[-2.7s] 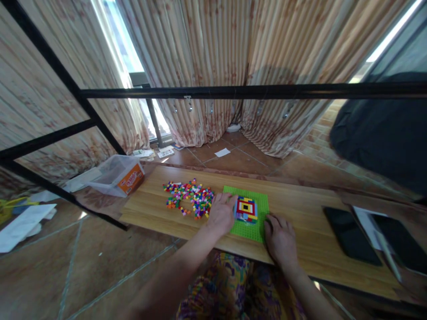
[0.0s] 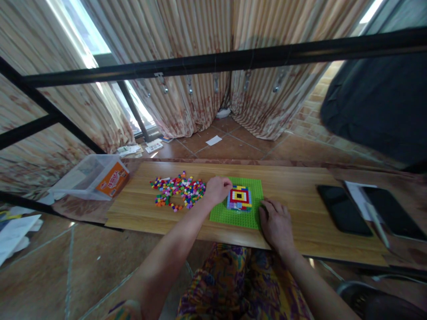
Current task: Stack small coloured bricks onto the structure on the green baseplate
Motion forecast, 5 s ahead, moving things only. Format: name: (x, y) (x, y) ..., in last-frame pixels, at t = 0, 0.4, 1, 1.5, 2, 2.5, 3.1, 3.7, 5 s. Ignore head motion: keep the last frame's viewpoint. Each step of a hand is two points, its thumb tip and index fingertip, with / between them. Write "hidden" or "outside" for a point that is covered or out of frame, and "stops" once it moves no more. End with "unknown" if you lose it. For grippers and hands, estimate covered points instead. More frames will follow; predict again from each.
left hand: (229, 186)/(232, 188) (228, 186)/(231, 189) (230, 189)/(231, 187) (230, 187)/(229, 186) (177, 214)/(177, 213) (195, 217)/(198, 211) (201, 211)/(203, 213) (226, 184)/(230, 187) unknown

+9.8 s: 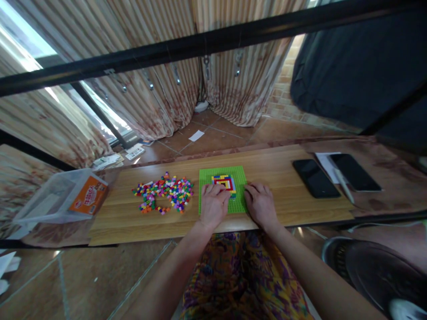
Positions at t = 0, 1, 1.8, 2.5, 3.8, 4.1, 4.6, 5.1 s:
small magenta brick: hidden hidden hidden hidden (153, 218) (160, 220) (209, 203) (215, 194)
left hand: (230, 194)/(231, 197) (228, 200)/(232, 196) (152, 209)/(155, 203) (159, 199)/(162, 199) (151, 218)/(156, 217) (158, 220)/(164, 223) (199, 210)/(202, 208) (212, 195)/(216, 194)
right hand: (246, 192)/(244, 188) (246, 193)/(244, 188) (248, 196)/(246, 190) (247, 196)/(247, 190) (169, 203)/(164, 206) (164, 217)/(156, 218) (211, 205)/(209, 205) (220, 192)/(219, 192)

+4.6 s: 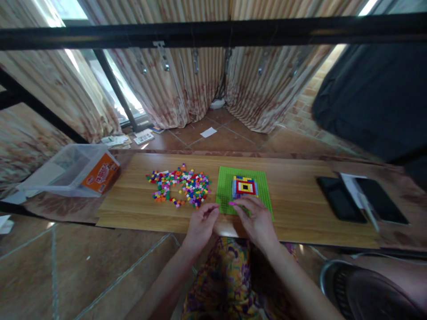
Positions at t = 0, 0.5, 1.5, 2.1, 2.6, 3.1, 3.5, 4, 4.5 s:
small magenta brick: (232, 204) (236, 195) (238, 194) hidden hidden hidden hidden hidden hidden
small purple brick: hidden hidden hidden hidden hidden hidden hidden (231, 236) (243, 237)
left hand: (220, 209)/(221, 207) (233, 196)/(237, 195) (234, 194)/(235, 194) (194, 216)/(195, 213) (159, 207)/(160, 198) (156, 201)/(161, 196) (160, 199)/(161, 200) (232, 240)/(231, 239) (245, 240)/(239, 239)
right hand: (234, 206)/(230, 205) (242, 194)/(240, 194) (244, 192)/(245, 188) (272, 208)/(272, 203) (269, 213)/(268, 209) (267, 214)/(267, 209) (268, 213)/(267, 209) (224, 241)/(222, 233) (249, 239)/(242, 238)

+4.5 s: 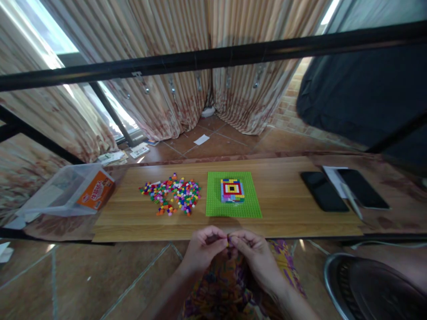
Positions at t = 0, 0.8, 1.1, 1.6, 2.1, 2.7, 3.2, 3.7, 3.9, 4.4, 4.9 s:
small purple brick: (229, 237) (239, 200) (240, 198) hidden hidden hidden hidden hidden hidden hidden hidden
small yellow brick: hidden hidden hidden hidden hidden (223, 219) (221, 220) (204, 226) (197, 228) hidden hidden
left hand: (230, 240)/(227, 240) (231, 214)/(237, 201) (237, 214)/(242, 197) (234, 215)/(242, 198) (233, 217)/(241, 198) (225, 219)/(222, 213) (224, 221)/(220, 220) (213, 227)/(212, 227) (199, 227)/(198, 225) (174, 209)/(175, 208) (168, 202)/(174, 198)
right hand: (232, 238)/(229, 239) (244, 200)/(244, 199) (245, 199)/(243, 197) (249, 196)/(247, 195) (243, 196)/(243, 197) (231, 218)/(229, 215) (223, 220)/(221, 219) (207, 226)/(210, 227) (196, 224)/(198, 228) (180, 200)/(183, 203) (181, 197)/(179, 198)

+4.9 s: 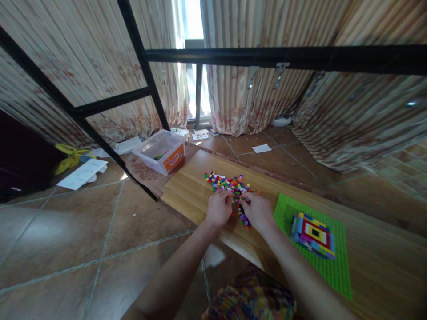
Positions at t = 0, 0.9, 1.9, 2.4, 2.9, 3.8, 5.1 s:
small pink brick: hidden hidden (222, 197) (241, 222) (236, 217) (236, 217) (303, 235)
left hand: (230, 198)/(237, 198) (214, 201)/(221, 191) (218, 197)/(220, 195) (249, 226)/(246, 230) (240, 218)/(236, 218) (243, 219)/(238, 218) (294, 236)/(301, 237)
right hand: (242, 200)/(238, 199) (231, 197)/(229, 198) (226, 200)/(223, 200) (244, 224)/(241, 227) (241, 199)/(237, 202) (241, 200)/(238, 203) (312, 241)/(308, 238)

